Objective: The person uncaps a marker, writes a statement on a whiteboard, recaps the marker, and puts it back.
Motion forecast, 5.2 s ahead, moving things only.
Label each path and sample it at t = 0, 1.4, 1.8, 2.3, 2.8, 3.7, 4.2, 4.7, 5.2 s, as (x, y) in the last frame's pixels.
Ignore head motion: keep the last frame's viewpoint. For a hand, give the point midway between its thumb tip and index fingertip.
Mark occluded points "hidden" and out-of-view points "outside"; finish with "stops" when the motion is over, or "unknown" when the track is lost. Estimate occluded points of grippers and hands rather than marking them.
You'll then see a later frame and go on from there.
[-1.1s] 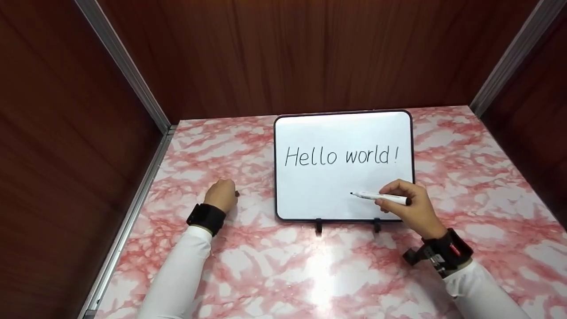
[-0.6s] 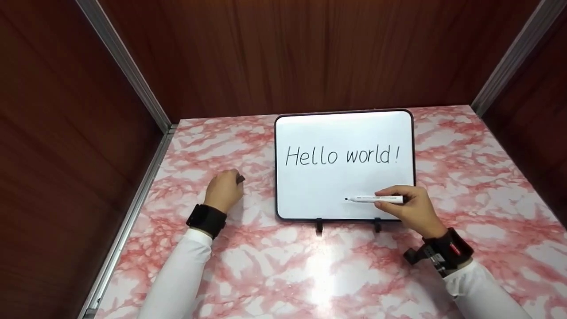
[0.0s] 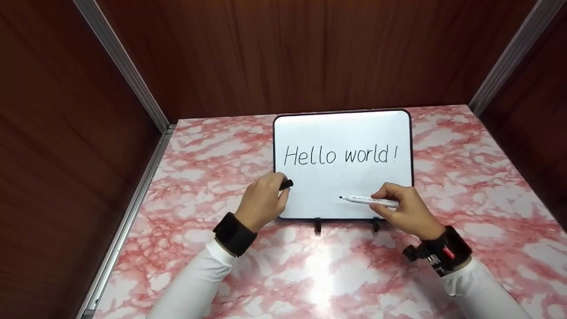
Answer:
white whiteboard marker: (369, 201) (359, 212) (358, 214) (356, 216) (356, 215) (390, 186) (437, 176) (470, 197) (483, 214)
black marker cap: (286, 184) (338, 211) (339, 213) (339, 216) (338, 212) (372, 177) (426, 163) (463, 180) (478, 196)
left hand: (290, 185) (338, 210) (341, 211) (340, 212) (340, 210) (309, 176) (280, 168) (262, 173) (254, 176)
right hand: (375, 202) (362, 212) (358, 213) (357, 216) (357, 215) (394, 187) (441, 179) (470, 200) (487, 215)

